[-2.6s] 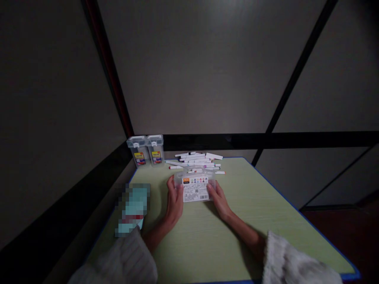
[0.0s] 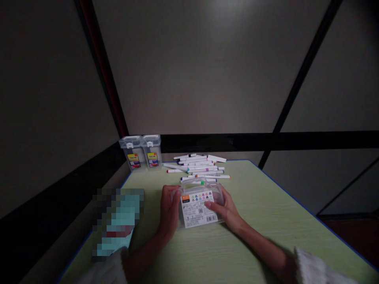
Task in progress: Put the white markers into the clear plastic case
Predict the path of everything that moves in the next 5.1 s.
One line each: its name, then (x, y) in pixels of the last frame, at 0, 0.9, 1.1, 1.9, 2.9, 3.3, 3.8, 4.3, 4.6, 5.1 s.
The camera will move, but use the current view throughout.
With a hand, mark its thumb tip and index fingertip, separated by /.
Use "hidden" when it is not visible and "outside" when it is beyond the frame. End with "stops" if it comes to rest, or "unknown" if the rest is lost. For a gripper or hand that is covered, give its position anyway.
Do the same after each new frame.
left hand: (180, 191)/(178, 191) (178, 188)/(178, 196) (177, 188)/(178, 197) (174, 186)/(174, 197) (190, 196)/(184, 190) (192, 200)/(186, 194) (193, 200)/(187, 194) (193, 201)/(187, 194) stops
right hand: (206, 203)/(208, 188) (205, 205)/(207, 190) (205, 204)/(207, 189) (205, 206)/(206, 190) (210, 196)/(216, 176) (223, 187)/(216, 186) (223, 186)/(215, 187) (221, 185)/(221, 196) stops

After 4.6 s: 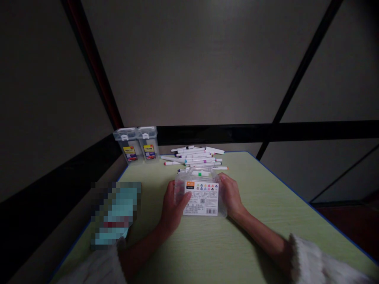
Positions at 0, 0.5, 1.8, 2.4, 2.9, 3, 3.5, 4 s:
clear plastic marker case: (200, 195) (201, 195) (196, 187) (196, 186) (197, 185) (198, 185) (205, 186) (210, 186)
left hand: (190, 192)/(185, 185) (192, 194)/(185, 187) (188, 194)/(176, 185) (190, 195)/(177, 183) (190, 195)/(179, 183) (190, 196)/(180, 184) (203, 209)/(196, 183) (209, 223)/(199, 182)
right hand: (220, 176)/(219, 186) (220, 175)/(220, 185) (214, 176)/(208, 179) (214, 175)/(203, 178) unknown

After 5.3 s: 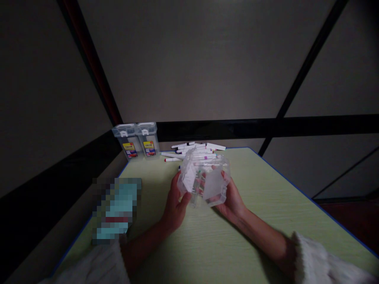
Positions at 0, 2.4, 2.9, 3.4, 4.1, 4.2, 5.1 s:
right hand: (221, 171)/(213, 167) (227, 170)/(226, 157) (225, 166)/(224, 161) (220, 168)/(220, 157) (225, 164)/(224, 156) (226, 164)/(225, 156) (231, 164)/(226, 155)

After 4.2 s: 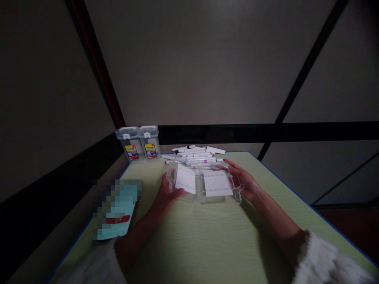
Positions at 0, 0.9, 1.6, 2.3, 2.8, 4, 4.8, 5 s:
clear plastic marker case: (201, 182) (204, 186) (204, 187) (205, 198) (204, 201) (205, 202) stops
left hand: (183, 188)/(174, 170) (168, 172)/(169, 166) unknown
right hand: (226, 168)/(224, 160) (230, 168)/(226, 159) (229, 169)/(224, 162) (227, 174)/(226, 177) (223, 176)/(224, 179) (223, 179)/(223, 179) (225, 179)/(222, 180) (227, 180)/(221, 178)

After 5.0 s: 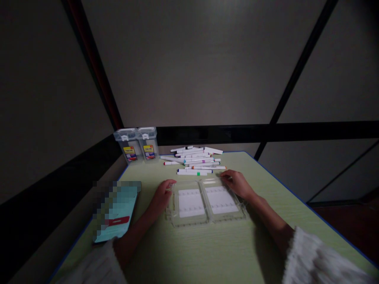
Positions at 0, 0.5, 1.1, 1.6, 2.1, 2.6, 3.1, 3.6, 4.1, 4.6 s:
white marker with green band: (195, 174) (195, 174) (195, 174) (195, 174) (195, 174) (195, 174) (191, 170) (188, 168) (187, 174) (190, 183)
left hand: (169, 194)/(176, 184) (169, 192)/(175, 183) (175, 180)/(173, 176) (180, 180)/(175, 172) (181, 182)/(175, 172) (181, 181)/(175, 172) (174, 178)/(171, 170) (171, 176)/(170, 169) (177, 181)/(176, 178) (176, 182)/(177, 190)
right hand: (224, 179)/(219, 178) (224, 179)/(220, 178) (225, 181)/(217, 178) (211, 184)/(207, 177) (207, 184)/(205, 176) (206, 185)/(204, 177) (207, 182)/(204, 173) (206, 180)/(204, 166) (206, 173)/(204, 166) (205, 176)/(203, 176)

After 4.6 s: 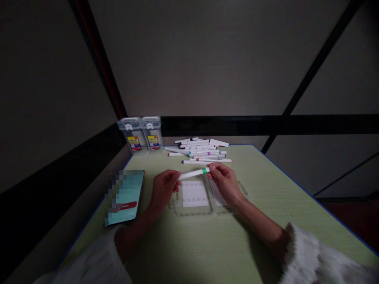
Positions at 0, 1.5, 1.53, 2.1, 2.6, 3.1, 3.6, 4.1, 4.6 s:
white marker with green band: (194, 174) (201, 173) (201, 173) (205, 179) (205, 179) (208, 188) (209, 195) (195, 177) (194, 175)
left hand: (180, 172)/(181, 180) (186, 179)/(188, 180) (186, 180)/(188, 179) (196, 193)/(201, 187) (203, 204)/(199, 200) (190, 180)/(188, 173) (190, 177)/(189, 183) (176, 170)/(176, 175) (176, 171)/(176, 175)
right hand: (210, 168)/(208, 167) (217, 163)/(215, 167) (218, 163)/(215, 167) (220, 161)/(216, 165) (207, 171)/(204, 175) (203, 178)/(202, 189) (198, 186)/(198, 198) (210, 167)/(207, 177) (210, 166)/(219, 185)

